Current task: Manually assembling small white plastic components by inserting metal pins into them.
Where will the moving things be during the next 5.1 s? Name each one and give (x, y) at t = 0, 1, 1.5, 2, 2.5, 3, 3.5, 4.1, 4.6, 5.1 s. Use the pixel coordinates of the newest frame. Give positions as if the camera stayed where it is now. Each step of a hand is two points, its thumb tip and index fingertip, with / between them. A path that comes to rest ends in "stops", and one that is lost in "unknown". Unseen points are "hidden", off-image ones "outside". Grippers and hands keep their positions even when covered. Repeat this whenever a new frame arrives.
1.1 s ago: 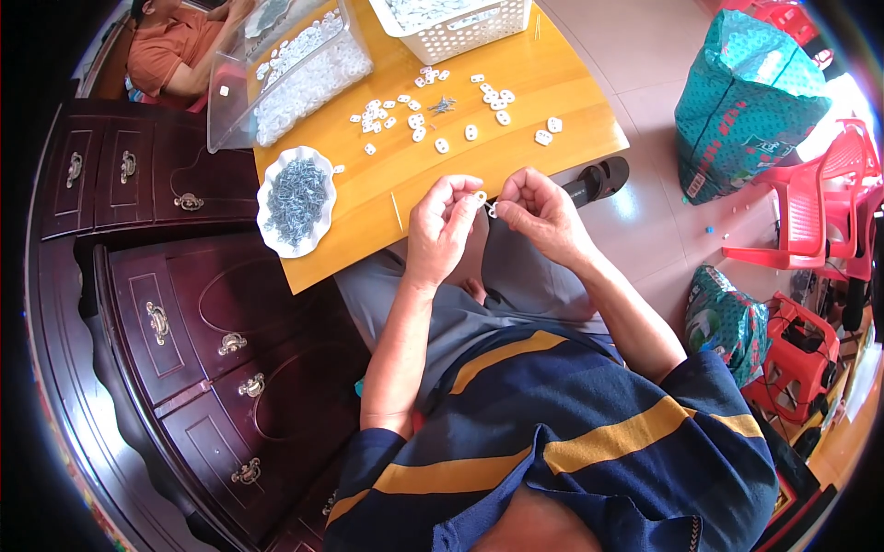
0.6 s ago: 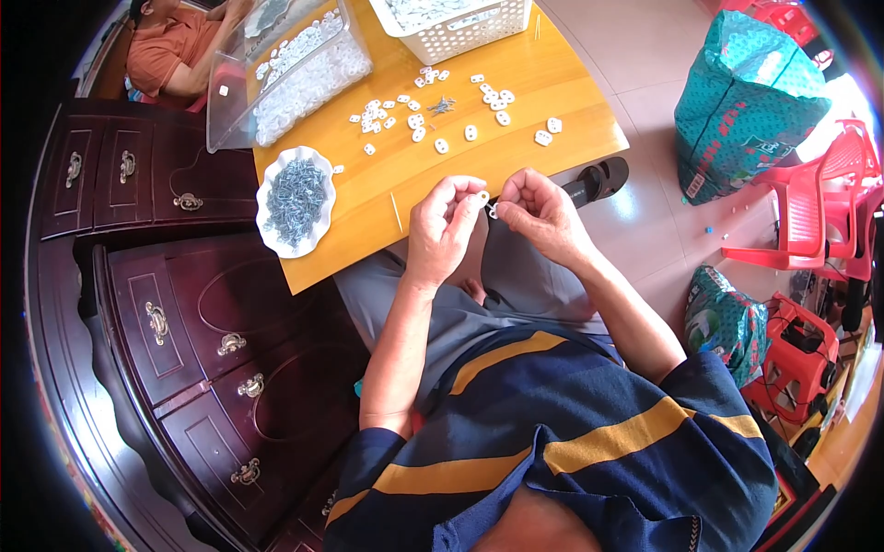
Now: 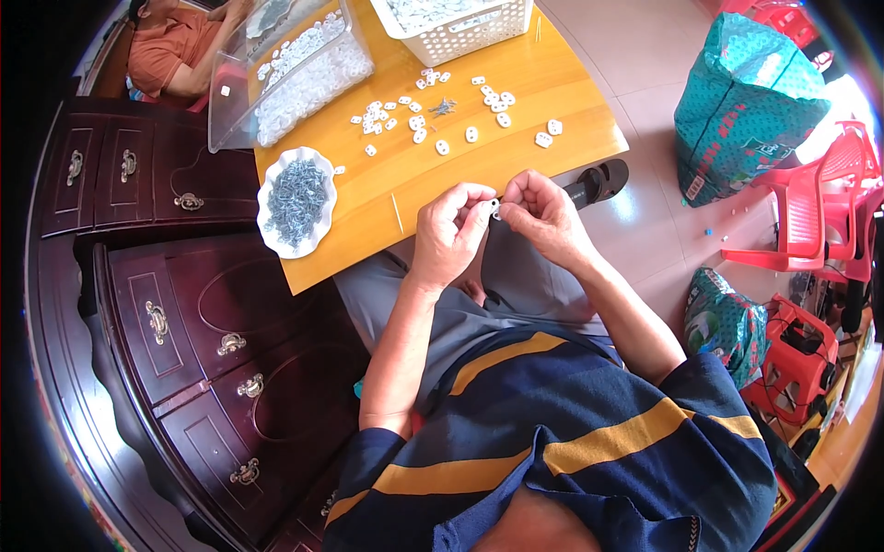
white plastic piece with metal pins: (496, 214) (493, 204) (498, 208) (496, 210) (498, 209) (498, 208) (498, 209) (497, 209) (496, 202) (524, 182)
small white plastic cap piece: (493, 203) (491, 205) (491, 204) (491, 206) (494, 206) (494, 205) (494, 207) (496, 208) (496, 202) (524, 182)
left hand: (485, 202)/(489, 196) (498, 214)/(490, 190) (503, 217)/(497, 190) (502, 219)/(500, 195) (504, 214)/(502, 194) (506, 215)/(500, 192) (505, 212)/(500, 194) (505, 208)/(501, 194) (503, 207)/(497, 185) (431, 154)/(431, 126)
right hand: (502, 209)/(509, 203) (502, 200)/(506, 193) (509, 194)/(509, 194) (507, 195)/(506, 193) (508, 195)/(509, 193) (508, 195)/(510, 192) (508, 196)/(510, 193) (507, 197)/(510, 194) (508, 191)/(513, 189) (538, 172)/(542, 170)

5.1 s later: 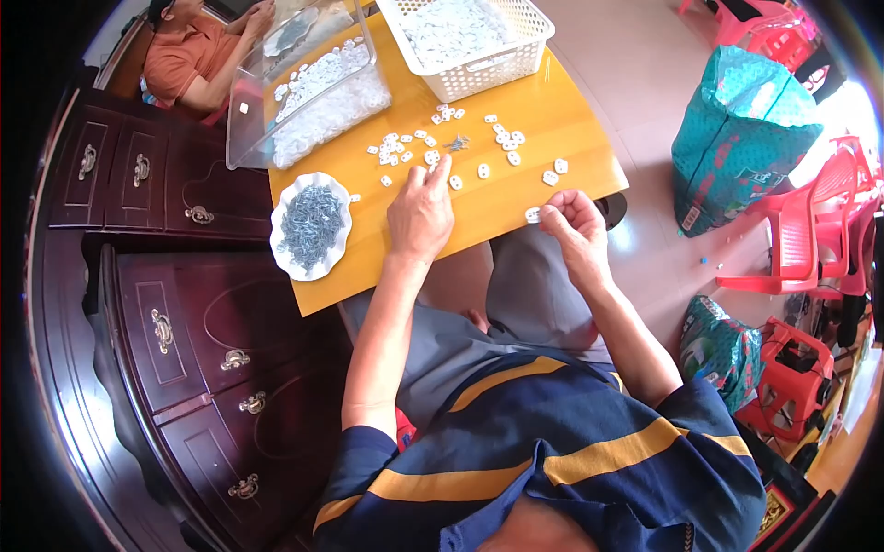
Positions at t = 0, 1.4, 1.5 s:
white plastic piece with metal pins: (533, 215) (568, 171) (568, 171)
small white plastic cap piece: (533, 215) (568, 171) (568, 171)
left hand: (444, 185)/(445, 158) (472, 245)/(469, 241) (473, 245)/(470, 241)
right hand: (545, 206)/(549, 204) (422, 175)/(425, 169) (414, 176)/(419, 169)

